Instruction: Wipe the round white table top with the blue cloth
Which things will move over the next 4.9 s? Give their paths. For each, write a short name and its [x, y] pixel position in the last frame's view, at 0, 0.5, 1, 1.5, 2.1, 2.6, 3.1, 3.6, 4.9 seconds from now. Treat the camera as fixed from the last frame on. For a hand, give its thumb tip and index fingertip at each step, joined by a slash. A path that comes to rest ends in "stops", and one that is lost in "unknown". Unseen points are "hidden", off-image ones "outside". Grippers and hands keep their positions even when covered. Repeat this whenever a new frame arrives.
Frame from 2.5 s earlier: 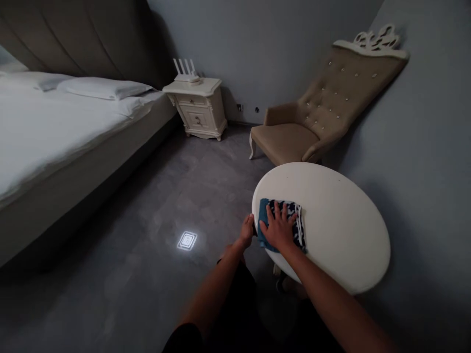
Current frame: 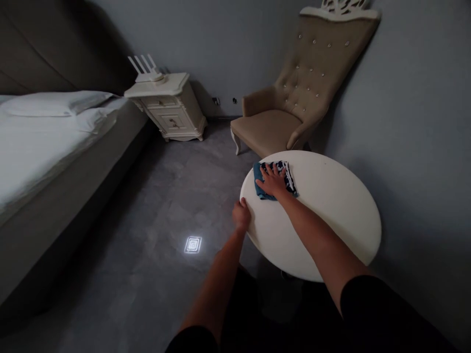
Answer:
folded blue patterned cloth: [274, 180] [301, 258] [283, 191] [280, 167] [308, 252] [295, 192] [293, 164] [314, 226] [309, 165]
right hand: [257, 179]/[261, 168] [278, 258]/[280, 236] [265, 189]/[270, 176] [264, 164]/[268, 155] [286, 251]/[287, 230] [277, 190]/[280, 177] [276, 162]/[281, 153] [293, 224]/[297, 207] [292, 161]/[299, 152]

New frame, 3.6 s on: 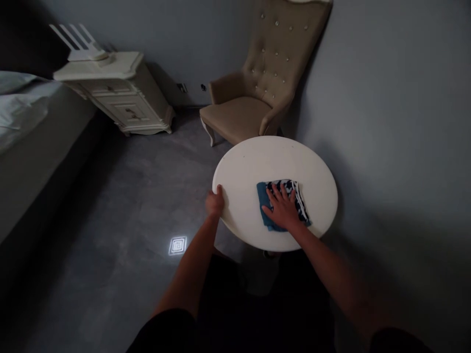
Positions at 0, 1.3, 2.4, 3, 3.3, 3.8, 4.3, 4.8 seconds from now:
folded blue patterned cloth: [283, 205] [278, 150] [301, 179] [294, 148] [311, 184] [324, 213] [305, 152] [257, 145]
right hand: [264, 206]/[267, 189] [262, 147]/[268, 138] [284, 178]/[288, 165] [279, 144]/[285, 137] [295, 182]/[299, 170] [309, 211]/[313, 194] [291, 147]/[298, 139] [241, 143]/[247, 134]

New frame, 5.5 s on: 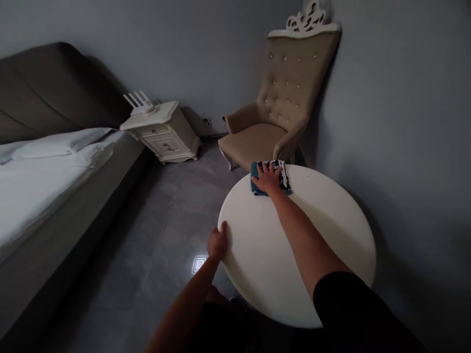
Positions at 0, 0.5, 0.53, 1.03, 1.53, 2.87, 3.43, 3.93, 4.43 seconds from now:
folded blue patterned cloth: [270, 177] [332, 182] [332, 182] [252, 191] [258, 194] [233, 212] [322, 208] [348, 220] [237, 228]
right hand: [253, 176]/[258, 166] [314, 174]/[322, 165] [313, 173]/[323, 165] [234, 191]/[242, 178] [240, 194]/[246, 181] [211, 217]/[218, 201] [300, 203]/[307, 190] [322, 209]/[333, 197] [216, 232]/[224, 213]

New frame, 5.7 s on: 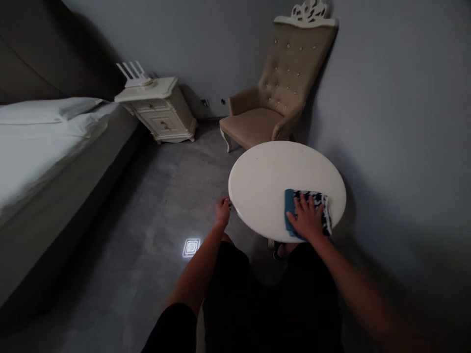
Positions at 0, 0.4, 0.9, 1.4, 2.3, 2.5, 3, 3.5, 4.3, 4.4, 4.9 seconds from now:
folded blue patterned cloth: [308, 214] [246, 215] [298, 218] [337, 216] [238, 186] [239, 168] [273, 145] [316, 151] [339, 215] [330, 225] [266, 224]
left hand: [230, 197]/[228, 196] [217, 228]/[218, 226] [223, 237]/[224, 235] [227, 238]/[227, 234] [223, 238]/[224, 234] [222, 237]/[224, 233] [223, 237]/[226, 231] [226, 231]/[226, 228] [235, 235]/[230, 229] [233, 235]/[228, 231] [230, 235]/[224, 235]
right hand: [289, 212]/[296, 198] [226, 223]/[227, 206] [280, 218]/[284, 203] [321, 213]/[326, 201] [223, 194]/[222, 182] [224, 172]/[226, 164] [260, 140]/[264, 138] [305, 144]/[310, 142] [325, 215]/[330, 202] [313, 225]/[317, 209] [249, 236]/[247, 216]

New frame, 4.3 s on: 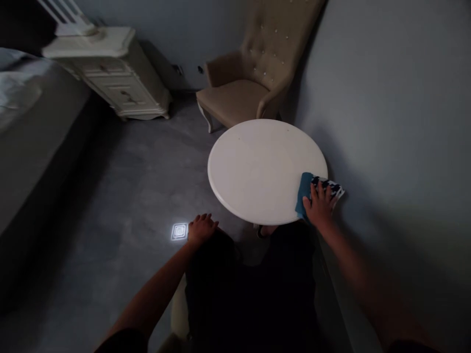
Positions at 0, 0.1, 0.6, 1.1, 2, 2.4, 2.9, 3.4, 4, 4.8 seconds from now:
folded blue patterned cloth: [318, 197] [309, 207] [246, 209] [217, 158] [294, 133] [317, 162] [287, 205] [240, 172] [262, 137] [289, 186]
left hand: [216, 221]/[211, 215] [214, 221]/[209, 217] [211, 222]/[205, 222] [202, 214]/[201, 220] stops
right hand: [304, 198]/[311, 185] [293, 208]/[298, 192] [229, 222]/[227, 202] [199, 164]/[201, 152] [281, 127]/[288, 121] [303, 158]/[311, 149] [272, 208]/[273, 191] [223, 177]/[225, 163] [247, 134]/[253, 126] [275, 188]/[279, 174]

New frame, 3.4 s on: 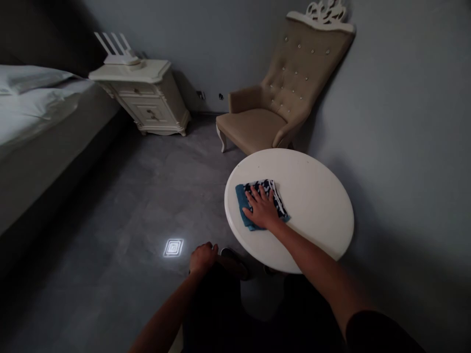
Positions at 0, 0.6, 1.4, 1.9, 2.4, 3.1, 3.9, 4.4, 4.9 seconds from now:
folded blue patterned cloth: [261, 204] [284, 166] [316, 226] [280, 199] [294, 180] [298, 217] [291, 178] [318, 203] [292, 226]
right hand: [244, 209]/[246, 192] [270, 163]/[275, 155] [299, 226]/[302, 209] [264, 200]/[267, 185] [280, 177]/[284, 167] [282, 217]/[285, 201] [276, 176]/[281, 166] [302, 200]/[307, 187] [278, 229]/[278, 211]

